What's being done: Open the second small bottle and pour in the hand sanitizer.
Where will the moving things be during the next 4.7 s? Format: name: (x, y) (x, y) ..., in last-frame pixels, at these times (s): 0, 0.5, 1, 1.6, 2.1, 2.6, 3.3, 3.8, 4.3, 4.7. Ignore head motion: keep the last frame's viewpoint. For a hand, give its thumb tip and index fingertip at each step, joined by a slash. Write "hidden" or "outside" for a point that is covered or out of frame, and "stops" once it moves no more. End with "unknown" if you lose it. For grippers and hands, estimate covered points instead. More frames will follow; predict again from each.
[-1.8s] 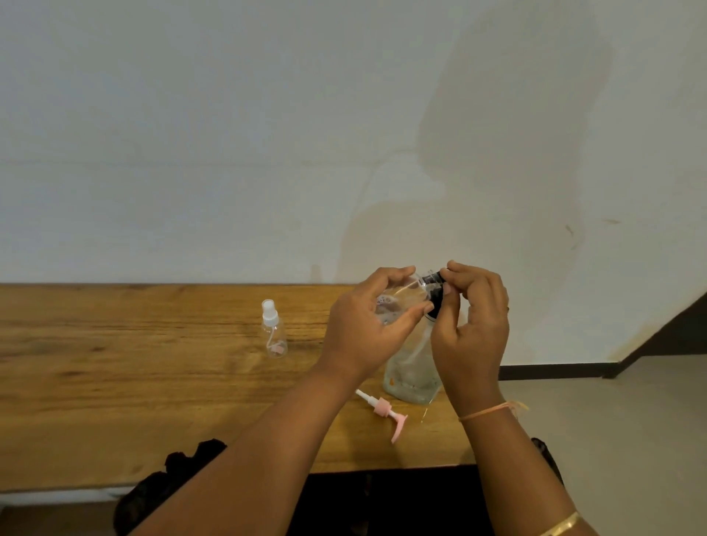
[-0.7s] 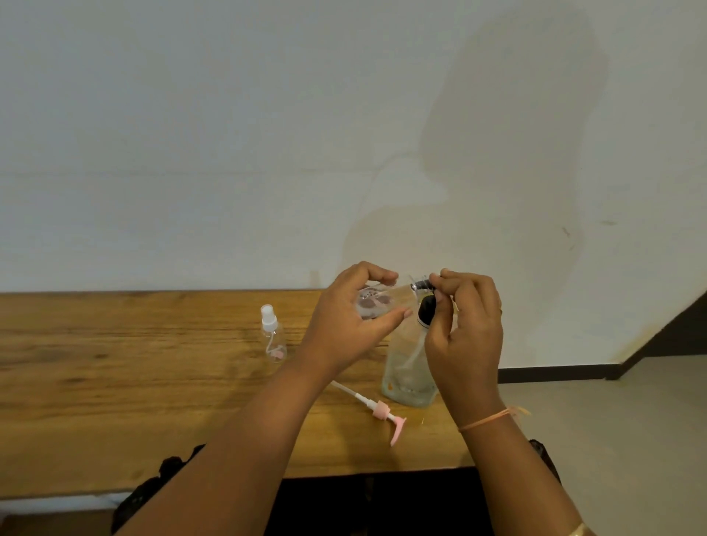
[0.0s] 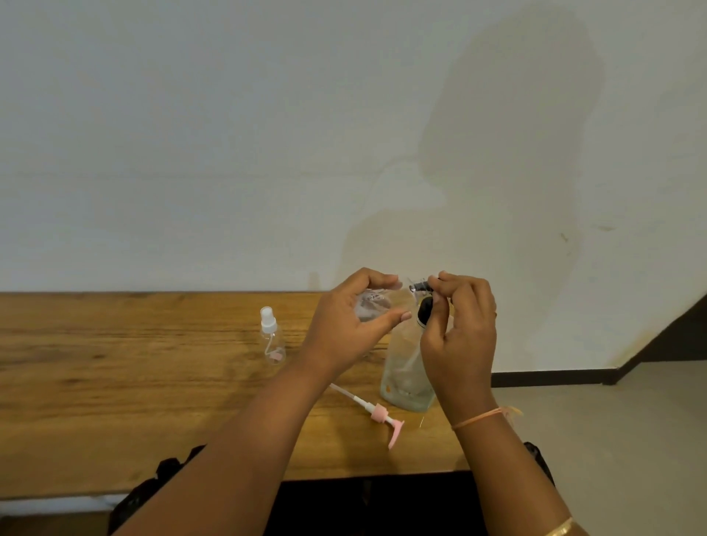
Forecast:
left hand: (411, 311)/(402, 280) (416, 312)/(412, 267) stops
right hand: (439, 298)/(430, 284) (440, 296)/(431, 283) (441, 296)/(430, 283) (439, 298)/(431, 284) (439, 294)/(428, 284) (439, 275)/(435, 276) (440, 278)/(437, 279) (438, 282)/(435, 284) (440, 281)/(437, 283) (439, 275)/(436, 276)

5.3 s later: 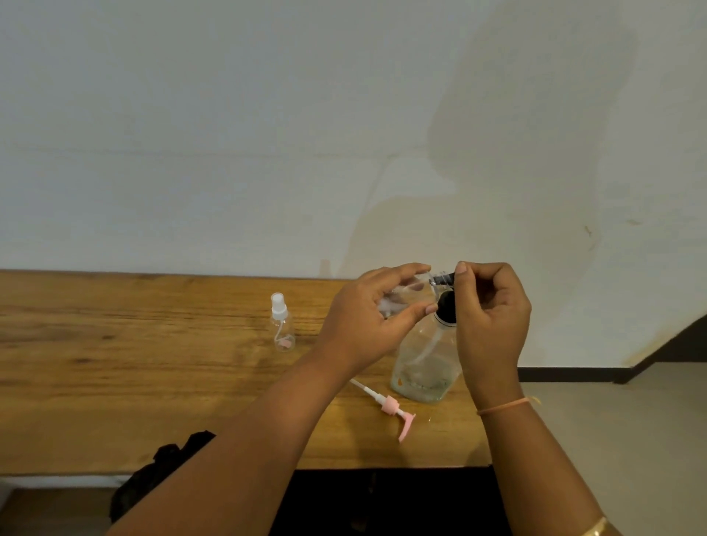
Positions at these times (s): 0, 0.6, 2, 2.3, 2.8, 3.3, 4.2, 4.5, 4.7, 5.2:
left hand: (438, 304)/(433, 261) (436, 304)/(430, 261) (432, 307)/(430, 266) (428, 309)/(426, 268) (431, 312)/(425, 277) (430, 309)/(425, 274) (432, 308)/(426, 274) (432, 311)/(427, 275) (432, 313)/(427, 277) (428, 314)/(431, 265)
right hand: (463, 264)/(461, 269) (463, 265)/(459, 270) (463, 275)/(456, 270) (465, 300)/(456, 273) (460, 299)/(452, 279) (465, 293)/(457, 272) (465, 292)/(451, 270) (463, 295)/(452, 273) stops

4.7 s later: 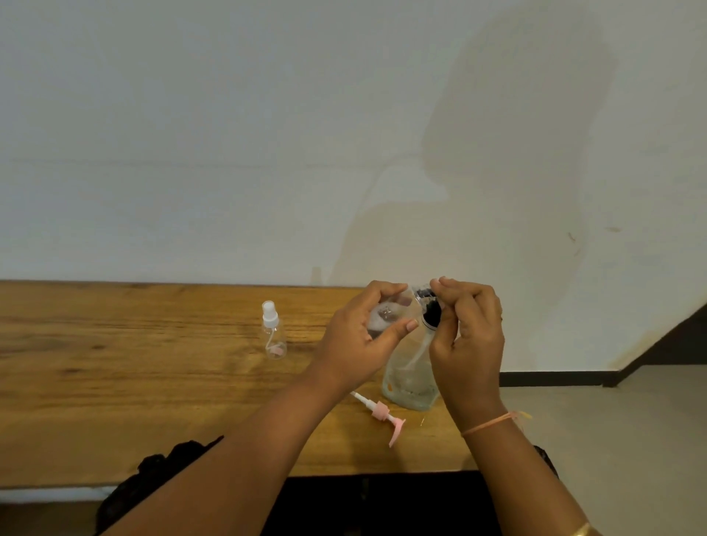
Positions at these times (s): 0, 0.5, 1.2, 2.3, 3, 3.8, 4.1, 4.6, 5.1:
left hand: (417, 319)/(411, 284) (412, 320)/(414, 273) (411, 316)/(415, 271) (415, 319)/(418, 275) (416, 316)/(418, 268) (415, 324)/(415, 277) stops

